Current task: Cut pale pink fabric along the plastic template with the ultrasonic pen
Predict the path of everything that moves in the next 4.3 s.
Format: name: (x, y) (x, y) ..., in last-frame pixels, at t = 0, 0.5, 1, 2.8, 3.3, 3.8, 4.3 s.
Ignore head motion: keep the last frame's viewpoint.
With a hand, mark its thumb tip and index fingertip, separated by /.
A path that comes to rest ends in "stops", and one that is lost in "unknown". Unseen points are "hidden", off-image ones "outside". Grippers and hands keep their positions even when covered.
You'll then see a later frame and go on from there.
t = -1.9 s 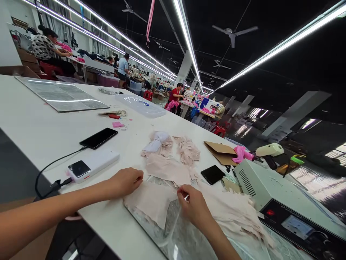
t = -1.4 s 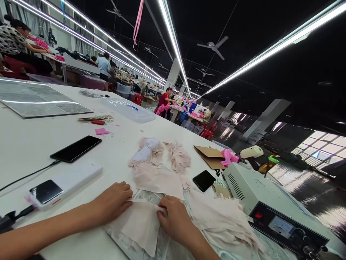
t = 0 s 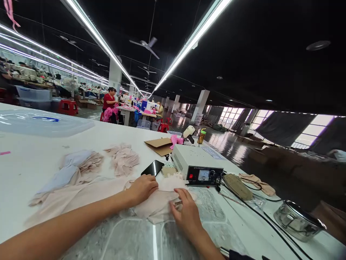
pale pink fabric piece: (158, 204) (148, 247) outside outside outside outside outside
black ultrasonic cutting pen: (254, 258) (254, 258) (254, 258) hidden (245, 231) (230, 216) (232, 213)
left hand: (158, 188)/(157, 189) outside outside (176, 253)/(184, 248) (176, 257)/(184, 256) outside/(185, 257) (176, 255)/(185, 248)
right hand: (172, 200)/(171, 189) outside (175, 236)/(163, 225) unknown

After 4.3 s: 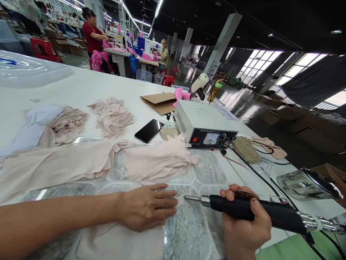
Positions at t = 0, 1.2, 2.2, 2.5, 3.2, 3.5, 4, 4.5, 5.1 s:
pale pink fabric piece: (125, 235) (126, 240) (128, 238) (130, 240) stops
black ultrasonic cutting pen: (257, 212) (254, 208) (254, 207) (256, 214) (251, 212) (252, 214) (249, 211) (242, 206) (246, 208)
left hand: (166, 224)/(177, 215) (166, 221)/(177, 212) (165, 216)/(176, 213) stops
right hand: (253, 201)/(243, 192) (252, 199)/(240, 191) (249, 197)/(240, 191) (258, 207)/(248, 196) (254, 205)/(245, 195) (256, 206)/(246, 197) (253, 202)/(243, 193) (248, 200)/(236, 191) (250, 199)/(239, 190)

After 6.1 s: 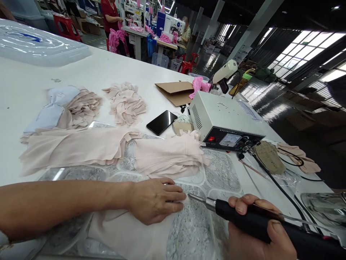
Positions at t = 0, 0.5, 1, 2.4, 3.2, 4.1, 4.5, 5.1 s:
black ultrasonic cutting pen: (265, 227) (265, 227) (267, 227) (268, 232) (292, 240) (266, 236) (275, 239) (275, 239)
left hand: (171, 213)/(183, 211) (171, 213)/(183, 211) (170, 213)/(182, 211) (171, 213)/(186, 208) (174, 215)/(188, 209) (165, 228)/(176, 213) (166, 226)/(176, 214) (168, 224)/(177, 218)
right hand: (272, 221)/(259, 206) (270, 221)/(260, 213) (271, 222)/(263, 214) (273, 226)/(261, 218) (272, 220)/(264, 212) (260, 223)/(251, 212) (266, 224)/(257, 212) (266, 224)/(259, 212)

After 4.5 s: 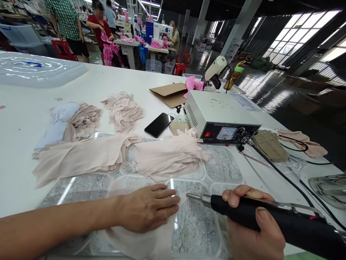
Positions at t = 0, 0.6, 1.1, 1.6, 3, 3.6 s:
pale pink fabric piece: (142, 227) (141, 226) (141, 226) (141, 226) (142, 226) (145, 234)
black ultrasonic cutting pen: (267, 220) (267, 220) (260, 219) (258, 220) (267, 230) (280, 238)
left hand: (170, 222)/(179, 210) (171, 220)/(180, 213) (172, 219)/(180, 214) (172, 219)/(181, 213) (172, 220)/(180, 214) (159, 231)/(171, 217)
right hand: (258, 207)/(250, 197) (259, 208)/(252, 197) (253, 207)/(244, 197) (252, 207)/(242, 196) (258, 215)/(248, 208) (268, 221)/(258, 209)

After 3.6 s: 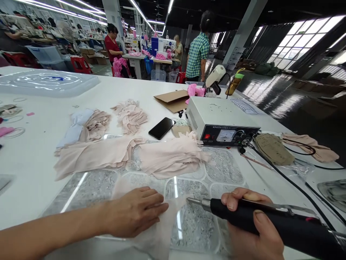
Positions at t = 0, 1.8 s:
pale pink fabric piece: (147, 220) (161, 194)
black ultrasonic cutting pen: (266, 223) outside
left hand: (160, 219)/(170, 209) (165, 234)/(179, 226)
right hand: (256, 209)/(247, 199) (294, 248)/(274, 226)

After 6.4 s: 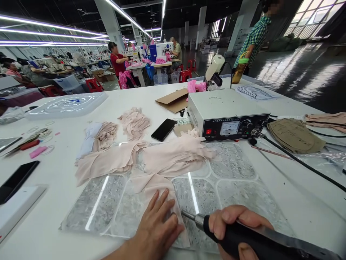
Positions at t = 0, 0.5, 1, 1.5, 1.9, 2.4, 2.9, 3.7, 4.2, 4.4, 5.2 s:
black ultrasonic cutting pen: (262, 246) (252, 239) (250, 237) (250, 234) (248, 232) (247, 230) (248, 233) (237, 227) (228, 220) (225, 217) (221, 213)
left hand: (179, 221)/(175, 225) (180, 222)/(176, 223) (179, 220)/(175, 221) (179, 220)/(175, 220) (179, 220)/(175, 217) (179, 221)/(176, 215) stops
right hand: (250, 239)/(248, 223) (235, 227)/(234, 214) (234, 226)/(234, 213) (234, 225)/(233, 210) (233, 220)/(233, 207) (234, 218)/(235, 208) (238, 224)/(236, 213) (224, 219)/(224, 216) (216, 210)/(218, 211) (215, 210)/(217, 207) (209, 199)/(213, 196)

